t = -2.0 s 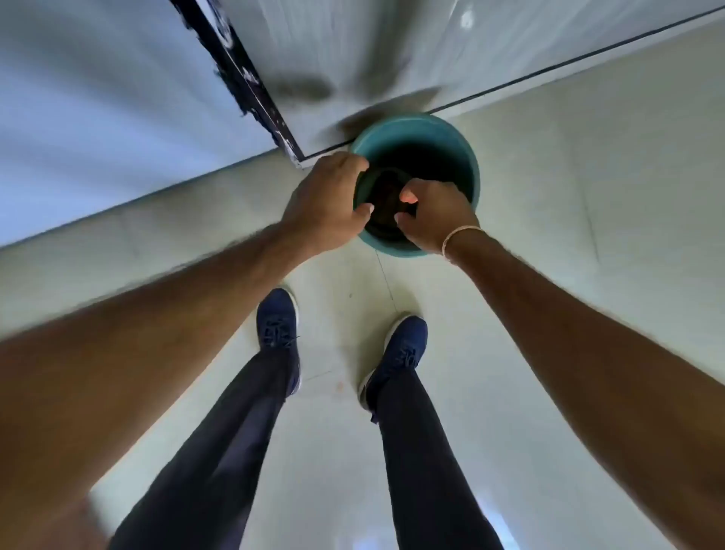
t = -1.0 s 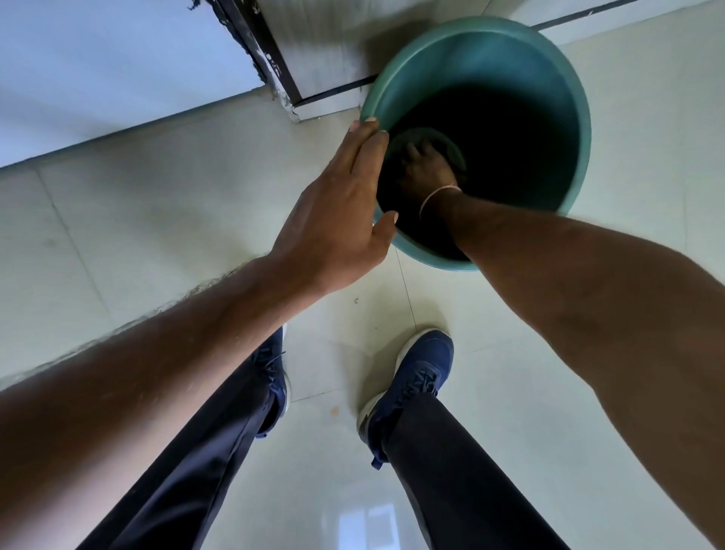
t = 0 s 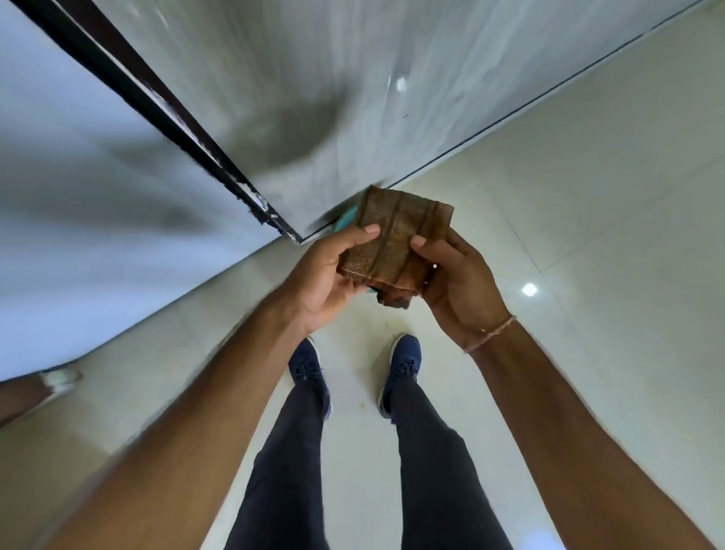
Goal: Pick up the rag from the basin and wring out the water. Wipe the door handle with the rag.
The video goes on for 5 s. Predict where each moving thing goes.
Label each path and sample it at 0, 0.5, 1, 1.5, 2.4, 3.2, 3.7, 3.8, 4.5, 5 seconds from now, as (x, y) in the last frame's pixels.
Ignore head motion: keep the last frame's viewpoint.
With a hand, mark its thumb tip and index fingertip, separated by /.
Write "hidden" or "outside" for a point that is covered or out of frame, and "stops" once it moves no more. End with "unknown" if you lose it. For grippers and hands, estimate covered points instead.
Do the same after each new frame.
brown striped rag: (395, 244) (404, 399) hidden hidden hidden hidden hidden hidden hidden hidden
left hand: (379, 237)/(391, 230) (298, 270)/(343, 271) (347, 322)/(403, 277) (284, 328)/(336, 267) unknown
right hand: (414, 245)/(404, 227) (454, 353)/(419, 273) (464, 317)/(527, 265) (417, 436)/(412, 375) unknown

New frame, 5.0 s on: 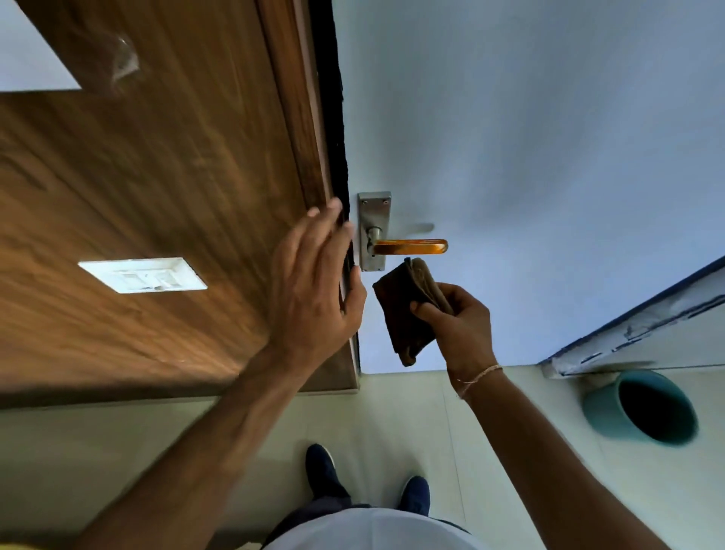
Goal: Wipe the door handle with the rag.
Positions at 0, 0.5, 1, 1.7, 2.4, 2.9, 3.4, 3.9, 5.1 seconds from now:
brown striped rag: (409, 307) (422, 227) (432, 238) (408, 239) (437, 240) (385, 234) (377, 232) (377, 233) (390, 236)
left hand: (353, 262)/(341, 220) (340, 236)/(306, 181) (337, 237)/(305, 186) (334, 235)/(302, 185) stops
right hand: (419, 310)/(422, 294) (440, 261)/(440, 205) (424, 267)/(415, 232) (400, 266)/(386, 230) (427, 261)/(419, 230) (376, 255)/(369, 235) (360, 252)/(355, 248) (378, 251)/(368, 249) (393, 245)/(386, 242)

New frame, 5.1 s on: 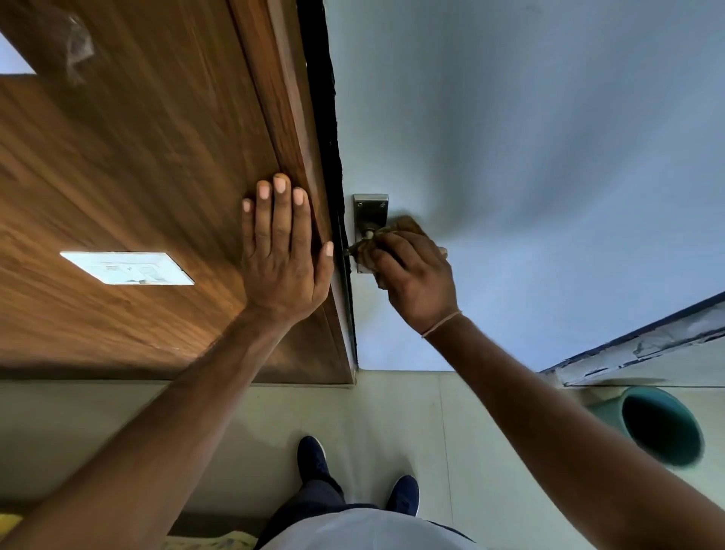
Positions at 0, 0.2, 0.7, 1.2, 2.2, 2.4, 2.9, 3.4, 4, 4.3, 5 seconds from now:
brown striped rag: (385, 242) (407, 250) (415, 247) (415, 252) (386, 282) (372, 279) (390, 265) (412, 265) (385, 263) (421, 262) (445, 253)
right hand: (388, 252)/(380, 248) (423, 253)/(413, 248) (427, 252)/(420, 245) (426, 260)/(424, 241) (399, 296)/(395, 274) (382, 291)/(384, 264) (391, 287)/(397, 250) (441, 250)/(418, 232) (384, 264)/(383, 252) (422, 255)/(424, 241) (444, 269)/(443, 233)

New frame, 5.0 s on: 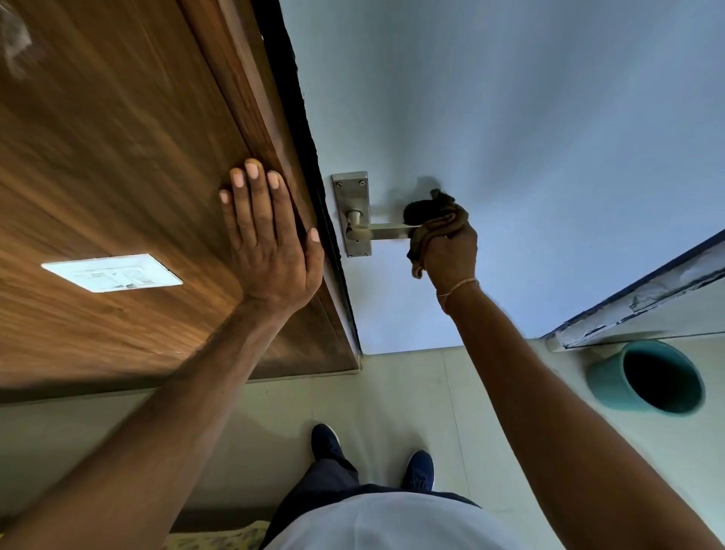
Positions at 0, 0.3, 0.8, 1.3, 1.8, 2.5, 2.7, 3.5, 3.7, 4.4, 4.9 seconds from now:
brown striped rag: (431, 225) (430, 221) (369, 222) (355, 231) (354, 227) (351, 233) (356, 230) (361, 227) (361, 229) (354, 232) (368, 226)
right hand: (431, 242)/(426, 204) (438, 225)/(418, 203) (364, 223)/(381, 222) (364, 241)/(361, 224) (362, 237)/(364, 221) (369, 236)/(362, 216) (363, 237)/(345, 225) (376, 231)/(375, 210) (373, 239)/(384, 226) (367, 239)/(362, 218) (351, 242)/(336, 239)

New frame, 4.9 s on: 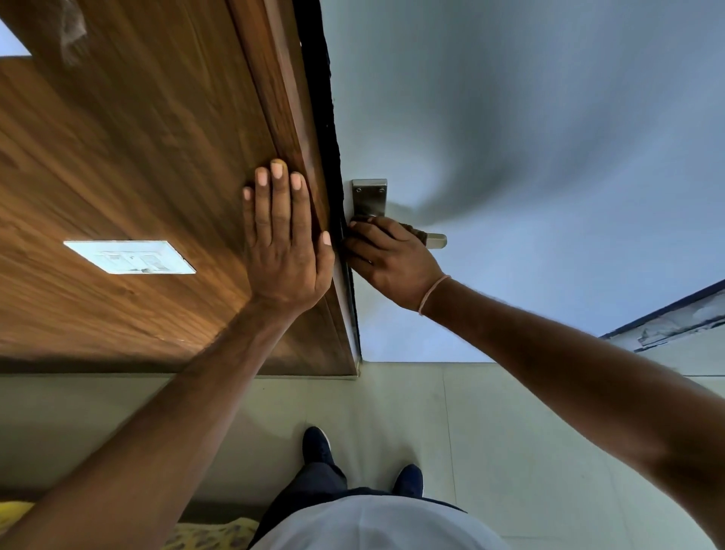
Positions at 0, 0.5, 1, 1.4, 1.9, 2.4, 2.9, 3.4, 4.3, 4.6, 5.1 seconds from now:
brown striped rag: (383, 234) (379, 238) (415, 241) (429, 257) (414, 247) (383, 252) (381, 250) (373, 250) (434, 243) (418, 237) (377, 242)
right hand: (365, 248)/(350, 244) (396, 250)/(396, 224) (429, 250)/(431, 228) (424, 274)/(423, 241) (406, 274)/(413, 236) (384, 275)/(378, 236) (380, 276)/(376, 240) (368, 246)/(356, 231) (428, 269)/(424, 254) (422, 248)/(411, 231) (358, 251)/(344, 240)

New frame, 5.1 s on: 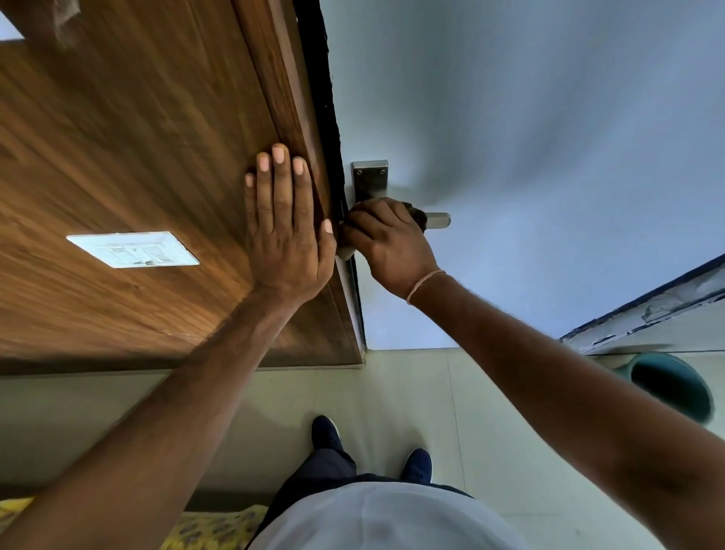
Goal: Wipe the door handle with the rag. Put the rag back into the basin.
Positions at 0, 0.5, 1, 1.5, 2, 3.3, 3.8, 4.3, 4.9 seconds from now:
brown striped rag: (379, 225) (404, 227) (390, 225) (431, 221) (435, 249) (526, 273) (681, 394) outside outside
left hand: (318, 213)/(286, 161) (320, 213)/(284, 161) (320, 214)/(285, 161) (328, 212)/(286, 163) (328, 215)/(287, 163) (494, 239)/(494, 256) (662, 352)/(647, 354) outside outside
right hand: (361, 235)/(347, 224) (403, 231)/(384, 232) (412, 226)/(395, 211) (456, 225)/(450, 211) (438, 257)/(443, 236) (553, 274)/(525, 253) outside/(705, 396) outside outside

